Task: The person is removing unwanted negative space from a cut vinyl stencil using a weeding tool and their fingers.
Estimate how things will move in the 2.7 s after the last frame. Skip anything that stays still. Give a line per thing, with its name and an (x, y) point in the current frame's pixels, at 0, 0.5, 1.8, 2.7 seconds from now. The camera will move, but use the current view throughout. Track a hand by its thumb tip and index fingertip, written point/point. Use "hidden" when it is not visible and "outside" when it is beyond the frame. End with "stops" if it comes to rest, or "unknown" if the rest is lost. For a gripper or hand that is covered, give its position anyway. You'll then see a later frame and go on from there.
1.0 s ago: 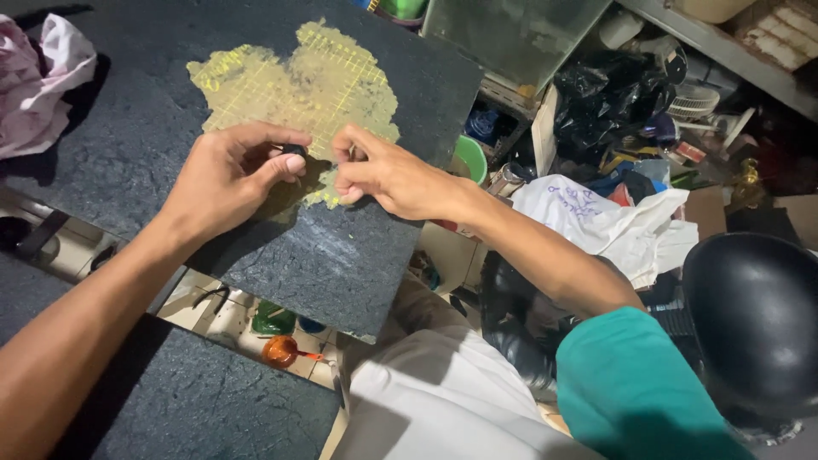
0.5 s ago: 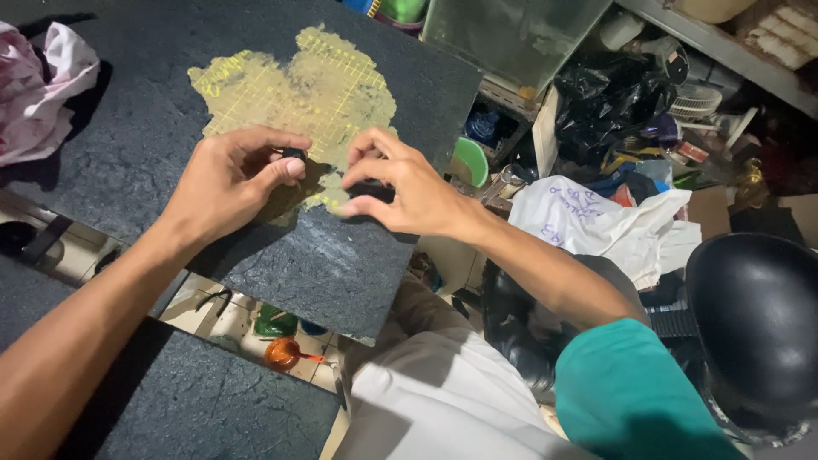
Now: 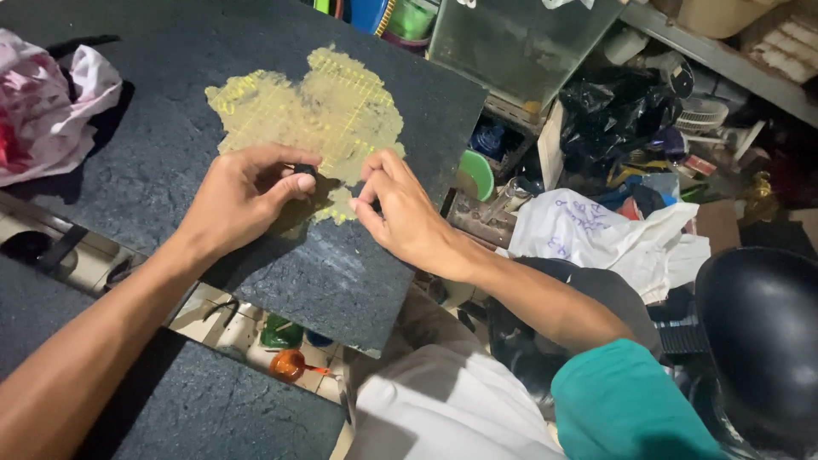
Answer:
left hand: (312, 182)/(320, 159) (312, 181)/(320, 157) (307, 176)/(319, 157) (289, 154)/(300, 165)
right hand: (355, 204)/(368, 204) (373, 184)/(373, 186) (361, 173)/(363, 187) (349, 204)/(364, 207)

